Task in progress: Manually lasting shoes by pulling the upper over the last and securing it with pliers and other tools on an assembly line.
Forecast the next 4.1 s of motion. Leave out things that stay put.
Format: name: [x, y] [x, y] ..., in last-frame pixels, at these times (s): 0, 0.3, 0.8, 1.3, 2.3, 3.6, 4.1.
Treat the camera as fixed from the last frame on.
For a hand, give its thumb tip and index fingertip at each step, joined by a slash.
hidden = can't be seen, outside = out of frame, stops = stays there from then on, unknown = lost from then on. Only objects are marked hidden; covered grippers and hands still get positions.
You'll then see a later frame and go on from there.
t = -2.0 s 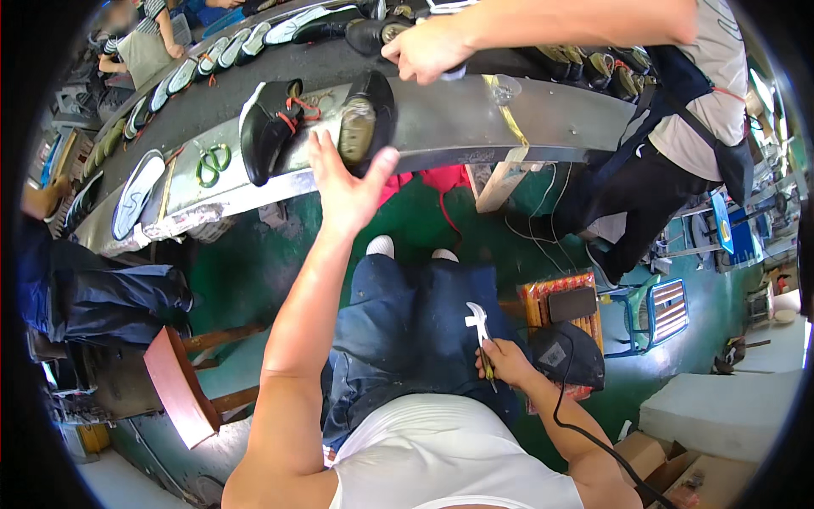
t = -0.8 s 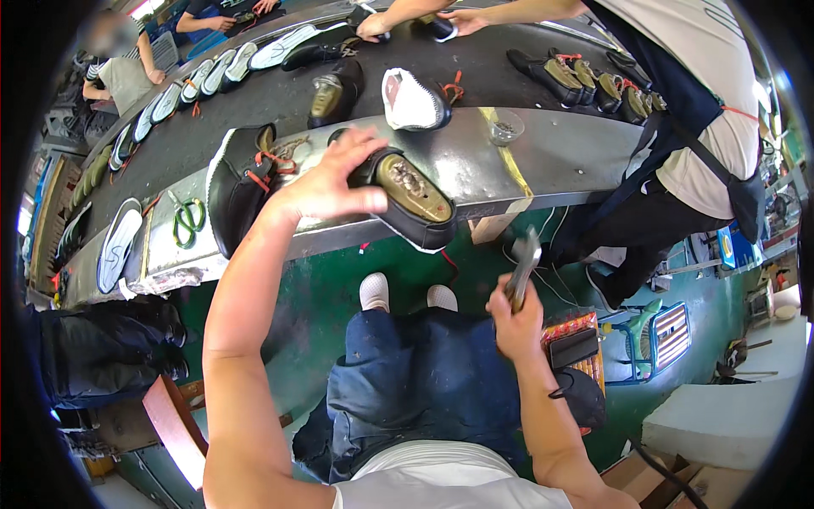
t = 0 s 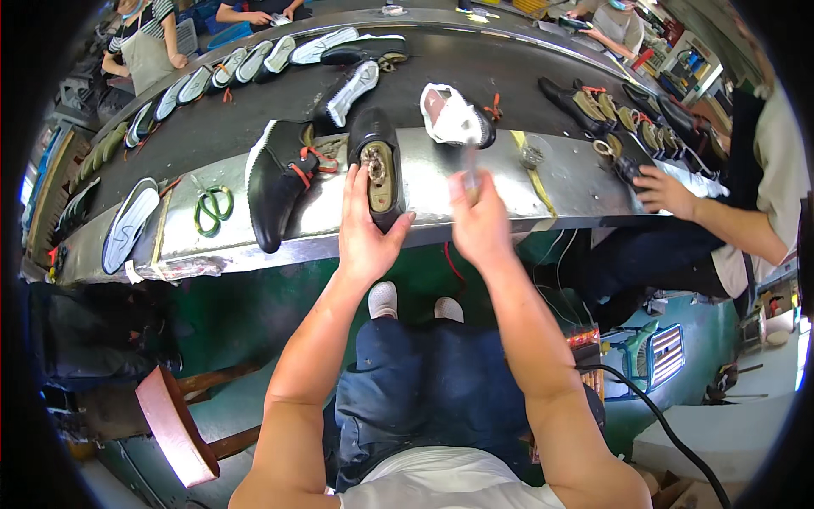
metal lasting pliers with yellow handles: [471, 176] [515, 108] [523, 139] [539, 322] [477, 399] [481, 407] [483, 395]
black shoe on an olive last: [347, 93] [347, 93] [376, 82] [352, 87] hidden hidden hidden
black shoe with orange laces and pinkish-brown insole: [455, 117] [464, 119] [476, 117] [452, 201] [435, 395] [429, 393] [443, 380]
left hand: [413, 218]/[364, 166] [376, 127]/[346, 105] [362, 99]/[357, 72] [399, 104]/[410, 91] [438, 367]/[431, 329] [435, 367]/[431, 340] [429, 373]/[433, 354]
right hand: [456, 174]/[466, 178] [479, 120]/[506, 134] [506, 133]/[496, 133] [535, 298]/[513, 250] [478, 423]/[468, 414] [484, 434]/[480, 429] [487, 422]/[491, 417]

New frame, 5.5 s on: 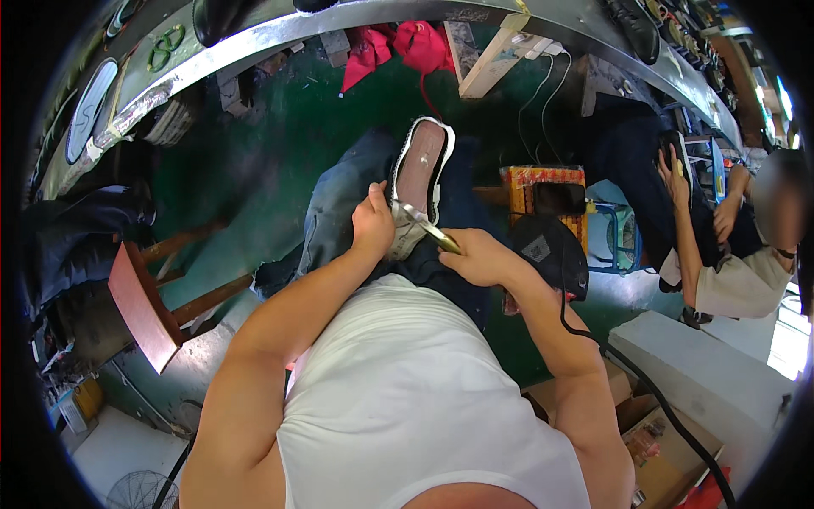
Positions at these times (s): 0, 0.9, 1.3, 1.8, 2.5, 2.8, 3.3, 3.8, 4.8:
metal lasting pliers with yellow handles: [429, 228] [456, 180] [429, 169] [421, 211] [434, 173] [433, 180] [439, 140] [458, 192] [408, 233]
black shoe with orange laces and pinkish-brown insole: [418, 185] [418, 187] [417, 190] [414, 191] [402, 195] [404, 199] [403, 196] [403, 200] [403, 192]
left hand: [374, 184]/[381, 181] [404, 200]/[407, 164] [411, 213]/[412, 173] [388, 232]/[373, 204] [401, 141]/[407, 118] [412, 136]/[415, 124] [408, 142]/[411, 122] [374, 218]/[367, 192] [390, 248]/[373, 197]
right hand: [442, 259]/[443, 249] [463, 205]/[475, 212] [432, 182]/[447, 188] [428, 233]/[444, 237] [431, 190]/[439, 196] [442, 210]/[453, 208] [440, 158]/[447, 171] [454, 199]/[448, 210] [412, 240]/[425, 243]

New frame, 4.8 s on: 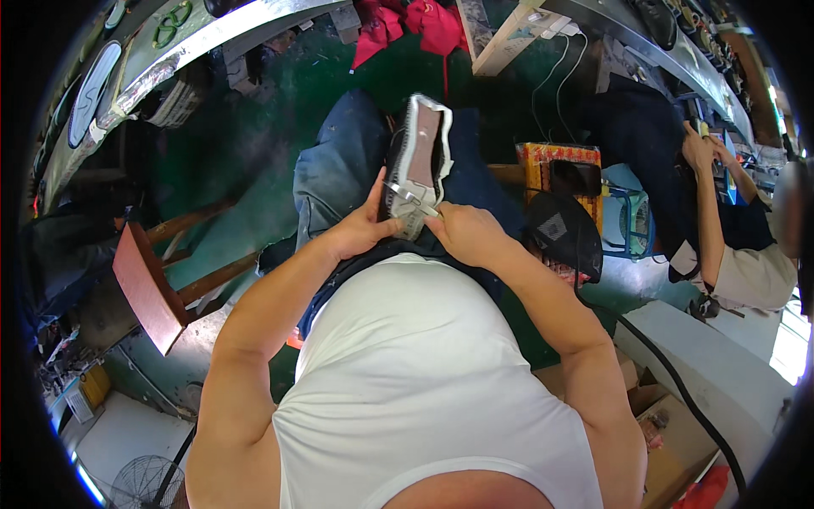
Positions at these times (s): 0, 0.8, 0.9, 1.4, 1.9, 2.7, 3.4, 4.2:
metal lasting pliers with yellow handles: [422, 206] [482, 180] [498, 176] [465, 191] [462, 168] [454, 167] [440, 180] [463, 105]
black shoe with orange laces and pinkish-brown insole: [417, 165] [408, 136] [400, 125] [415, 167] [433, 169] [428, 180] [423, 165] [426, 172]
left hand: [403, 223]/[386, 171] [366, 168]/[361, 113] [373, 120]/[352, 67] [396, 168]/[396, 156] [414, 169]/[406, 168] [392, 140]/[406, 150] [421, 135]/[415, 132] [434, 133]/[423, 133]
right hand: [427, 213]/[440, 217] [484, 190]/[472, 200] [498, 185]/[481, 194] [467, 217]/[469, 214] [469, 177]/[464, 189] [468, 182]/[484, 184] [435, 200]/[436, 211] [471, 121]/[466, 144]

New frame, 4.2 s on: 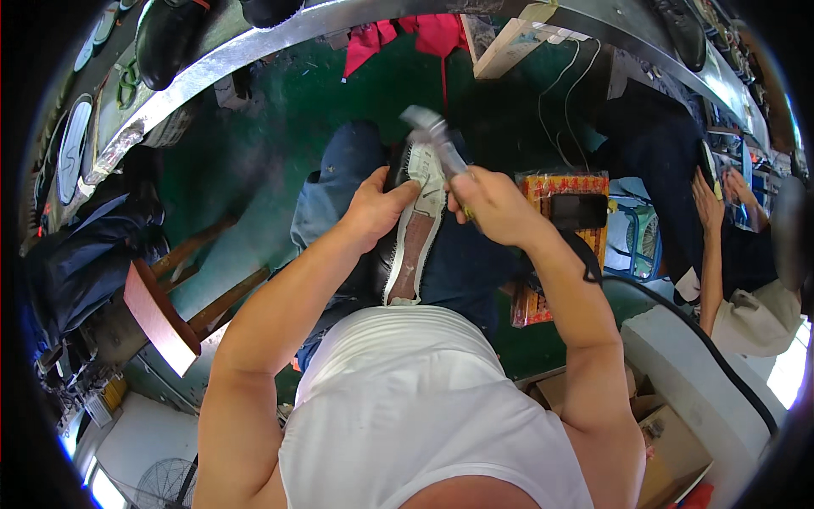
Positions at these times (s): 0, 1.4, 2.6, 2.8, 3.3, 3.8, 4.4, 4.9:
metal lasting pliers with yellow handles: [448, 155] [442, 249] [440, 228] [455, 273] [448, 280] [448, 246] outside [501, 9]
black shoe with orange laces and pinkish-brown insole: [412, 223] [409, 220] [415, 220] [412, 218] [418, 220] [409, 214] [388, 214] [389, 217]
left hand: [419, 183]/[409, 175] [416, 191]/[402, 178] [422, 224]/[389, 172] [419, 223]/[398, 175] [407, 269]/[380, 214] [407, 256]/[376, 204] [350, 179]/[395, 185] [359, 181]/[388, 193]
right hand: [456, 178]/[453, 197] [450, 262]/[455, 250] [446, 240]/[464, 241] [460, 287]/[474, 285] [459, 292]/[476, 292] [455, 259]/[469, 262] outside [399, 271]/[401, 246]

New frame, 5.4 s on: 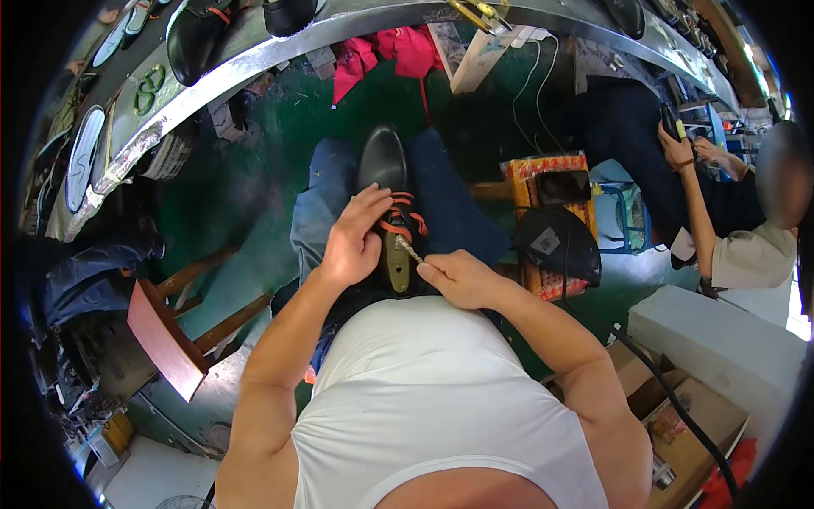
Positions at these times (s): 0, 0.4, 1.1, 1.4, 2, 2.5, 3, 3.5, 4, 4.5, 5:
black shoe with orange laces and pinkish-brown insole: [390, 210] [388, 213] [387, 207] [407, 218] [406, 213] [403, 231] [404, 210] [406, 207] [408, 213] [406, 208] [403, 209]
left hand: [376, 230]/[389, 206] [371, 264]/[388, 253] [368, 256]/[367, 248] [323, 202]/[323, 215] [372, 188]/[382, 192] [404, 213]/[412, 207] [398, 206]/[407, 198] [372, 188]/[388, 189] [405, 211]/[417, 208] [398, 203]/[401, 196] [393, 242]/[381, 209]
right hand: [421, 268]/[434, 279] [412, 289]/[426, 290] [398, 287]/[423, 278] [412, 285]/[438, 282] [447, 197]/[443, 198] [384, 197]/[389, 189] [418, 200]/[406, 208] [448, 213]/[460, 212] [422, 218]/[427, 209] [414, 198]/[402, 201] [434, 221]/[439, 213]

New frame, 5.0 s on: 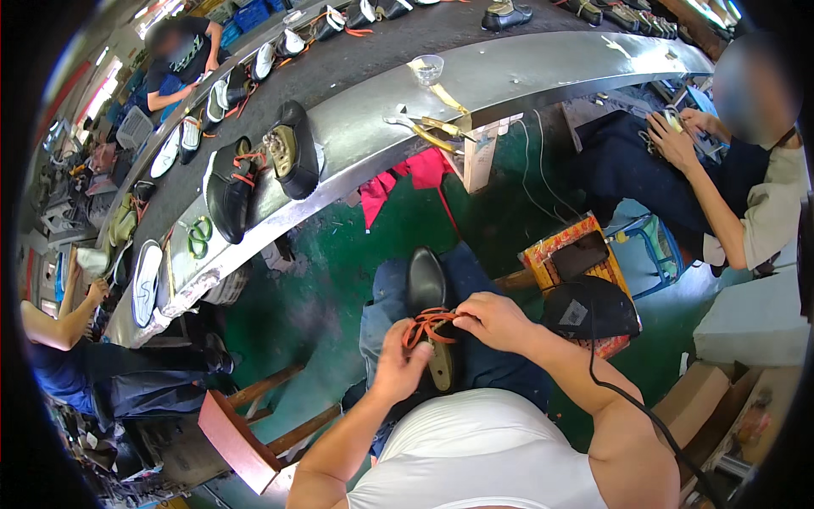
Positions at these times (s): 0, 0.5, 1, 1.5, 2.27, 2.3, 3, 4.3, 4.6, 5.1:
metal lasting pliers with yellow handles: [426, 129] [426, 129] [426, 129] [426, 129] [426, 129] [426, 129] [426, 129] [454, 236] [425, 337] [429, 324]
black shoe with orange laces and pinkish-brown insole: [431, 318] [388, 306] [422, 15] [442, 23] [442, 23] [442, 23] hidden hidden hidden hidden
black shoe with white insole marked S: hidden hidden outside [328, 23] [310, 33] [309, 33] [382, 360] [382, 344] [394, 351] [398, 352]
left hand: [429, 348]/[414, 321] [370, 339]/[360, 291] [421, 17]/[420, 10] [331, 23]/[306, 39] [282, 28]/[282, 33] [280, 28]/[281, 32] [362, 301]/[361, 271] [376, 317]/[371, 286] [376, 317]/[376, 291] [384, 314]/[380, 293]
right hand: [459, 323]/[462, 315] [476, 331]/[478, 315] [463, 299]/[471, 284] [460, 278]/[470, 269] [455, 306]/[459, 292] [455, 310]/[459, 296] [406, 348]/[406, 312] [461, 269]/[455, 264] [443, 364]/[436, 363] [436, 346]/[436, 340]

